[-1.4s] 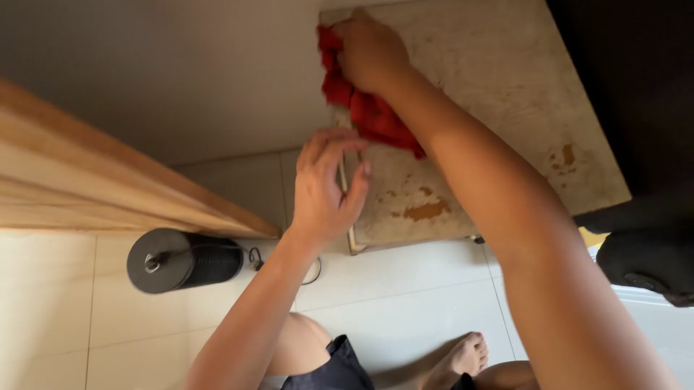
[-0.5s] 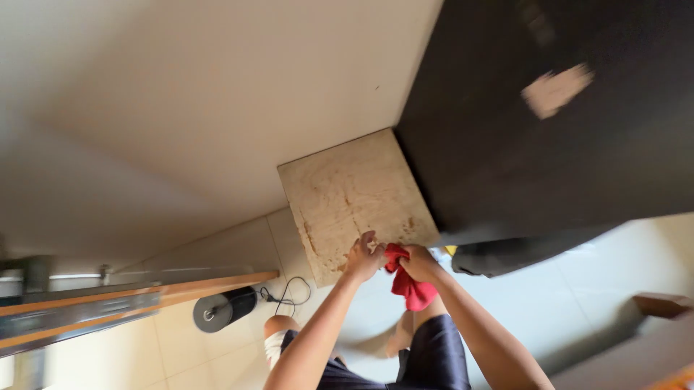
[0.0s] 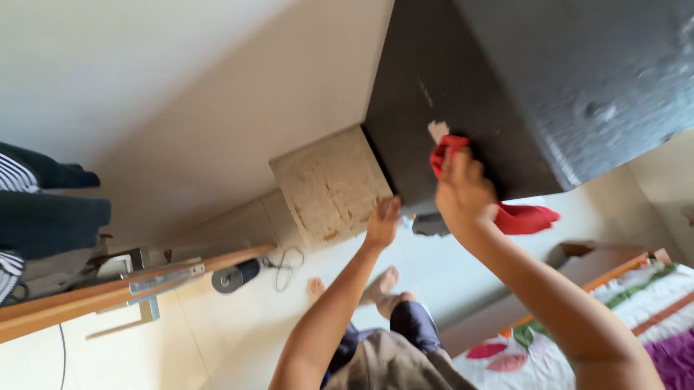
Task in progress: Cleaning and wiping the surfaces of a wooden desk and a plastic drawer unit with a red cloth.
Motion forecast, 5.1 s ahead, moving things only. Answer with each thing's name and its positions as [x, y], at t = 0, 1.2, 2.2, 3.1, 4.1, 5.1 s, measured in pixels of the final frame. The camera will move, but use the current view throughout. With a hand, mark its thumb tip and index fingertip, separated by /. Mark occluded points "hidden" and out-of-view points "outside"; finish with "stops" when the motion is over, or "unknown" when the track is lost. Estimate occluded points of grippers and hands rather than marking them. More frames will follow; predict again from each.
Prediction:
red cloth: [483, 193] [433, 181] [411, 121] [407, 209] [432, 185] [380, 169]
left hand: [396, 202]/[399, 201] [468, 179]/[462, 158] [452, 99]/[442, 74] [412, 186]/[408, 175] [466, 172]/[463, 149] [381, 148]/[376, 142]
right hand: [448, 170]/[456, 161] [463, 173]/[474, 147] [486, 159]/[490, 113] [505, 145]/[495, 111] [426, 215]/[424, 190] [412, 214]/[404, 207]

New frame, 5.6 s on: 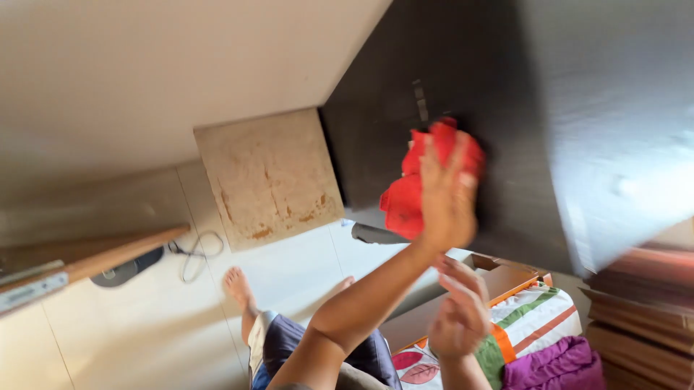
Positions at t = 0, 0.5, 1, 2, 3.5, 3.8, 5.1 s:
red cloth: [425, 179] [512, 346] [608, 303] [692, 237] [653, 153] outside [684, 196]
left hand: [467, 176]/[458, 139] [505, 295]/[524, 282] [571, 260]/[564, 252] [688, 224]/[671, 221] outside outside outside
right hand: [450, 297]/[442, 275] [561, 357]/[574, 312] [668, 320]/[647, 300] outside/[692, 231] [665, 154]/[670, 147] outside outside

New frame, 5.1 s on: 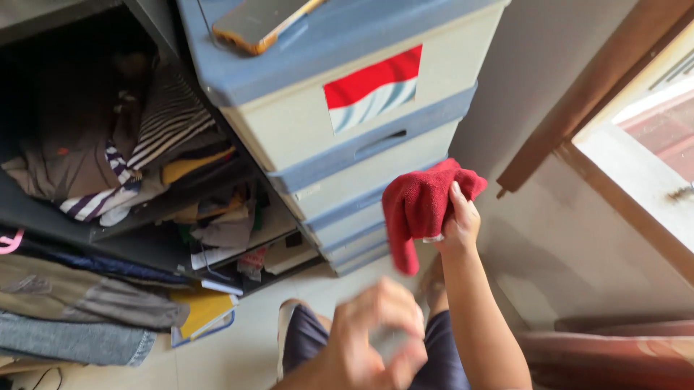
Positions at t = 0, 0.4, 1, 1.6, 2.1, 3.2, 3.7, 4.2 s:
red cloth: [425, 204] [416, 141] [499, 39] [443, 134] [441, 165] [457, 163] [452, 173] [436, 160]
right hand: [456, 184]/[442, 171] [430, 147]/[438, 129] [457, 43]/[450, 46] [414, 135]/[423, 127] [397, 166]/[407, 151] [444, 162]/[454, 155] [435, 171]/[443, 165] [422, 168]/[434, 156]

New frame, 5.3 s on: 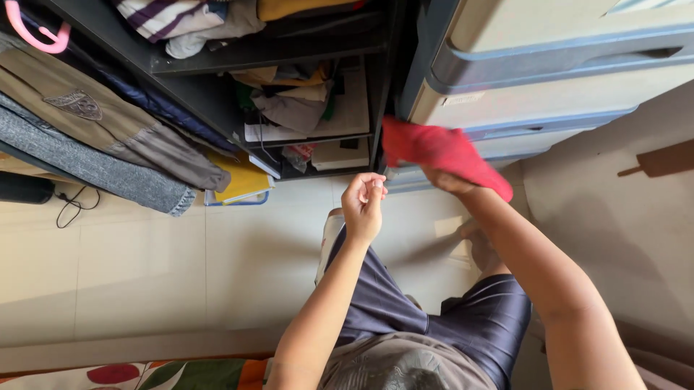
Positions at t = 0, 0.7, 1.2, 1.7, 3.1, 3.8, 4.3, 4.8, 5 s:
red cloth: [439, 152] [456, 160] [399, 146] [401, 146] [559, 157] [396, 167] [513, 157] [482, 177] [461, 176]
left hand: [381, 181]/[385, 181] [376, 174]/[380, 174] [371, 176]/[378, 173] [381, 183]/[385, 177] [535, 203]/[532, 197] [402, 189]/[397, 182] [429, 200]/[429, 198] [408, 199]/[411, 200] [407, 200]/[410, 200]
right hand: [434, 140]/[436, 125] [451, 156]/[450, 147] [401, 161]/[399, 162] [401, 157]/[404, 162] [564, 157]/[566, 151] [393, 182]/[384, 170] [504, 161]/[506, 158] [476, 173]/[477, 170] [449, 183]/[449, 179]

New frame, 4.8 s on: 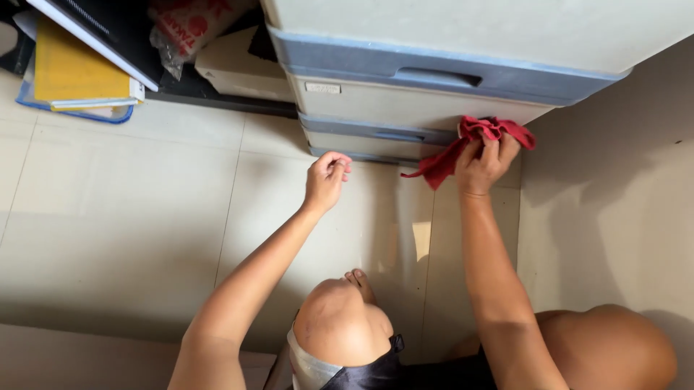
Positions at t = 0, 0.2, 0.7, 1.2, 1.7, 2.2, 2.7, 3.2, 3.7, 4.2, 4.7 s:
red cloth: [475, 141] [438, 132] [378, 141] [330, 133] [455, 146] [379, 174] [367, 173] [689, 78] outside [675, 26] [656, 113]
left hand: [342, 159]/[348, 162] [343, 163]/[349, 164] [308, 164]/[315, 163] [314, 169]/[323, 168] [347, 170]/[351, 169] [305, 186]/[313, 184] [336, 195]/[339, 196] [615, 125]/[621, 119] outside outside outside
right hand: [467, 132]/[470, 126] [416, 142]/[418, 134] [418, 147]/[414, 137] [309, 143]/[298, 121] [445, 150]/[457, 143] [430, 168]/[427, 168] [399, 168]/[409, 165] [650, 41]/[684, 22] outside [672, 13]/[668, 3] [657, 95]/[651, 81]

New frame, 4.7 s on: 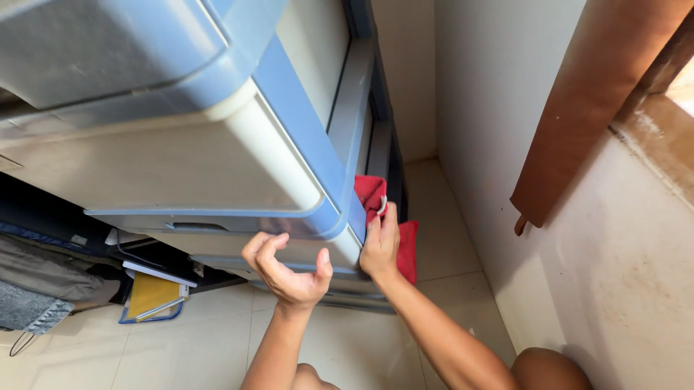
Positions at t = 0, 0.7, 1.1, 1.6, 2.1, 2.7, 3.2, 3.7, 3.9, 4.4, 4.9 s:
red cloth: [386, 222] [369, 280] [354, 294] [317, 172] [142, 32] [353, 44] outside [214, 28] outside outside [242, 146]
left hand: [326, 247]/[282, 235] [304, 296]/[217, 300] [162, 294]/outside unknown
right hand: [376, 216]/[373, 209] [357, 280]/[355, 264] [354, 301]/[350, 288] [353, 163]/[359, 120] [101, 91]/[113, 31] outside outside [237, 41]/[205, 10] outside outside [268, 165]/[256, 129]

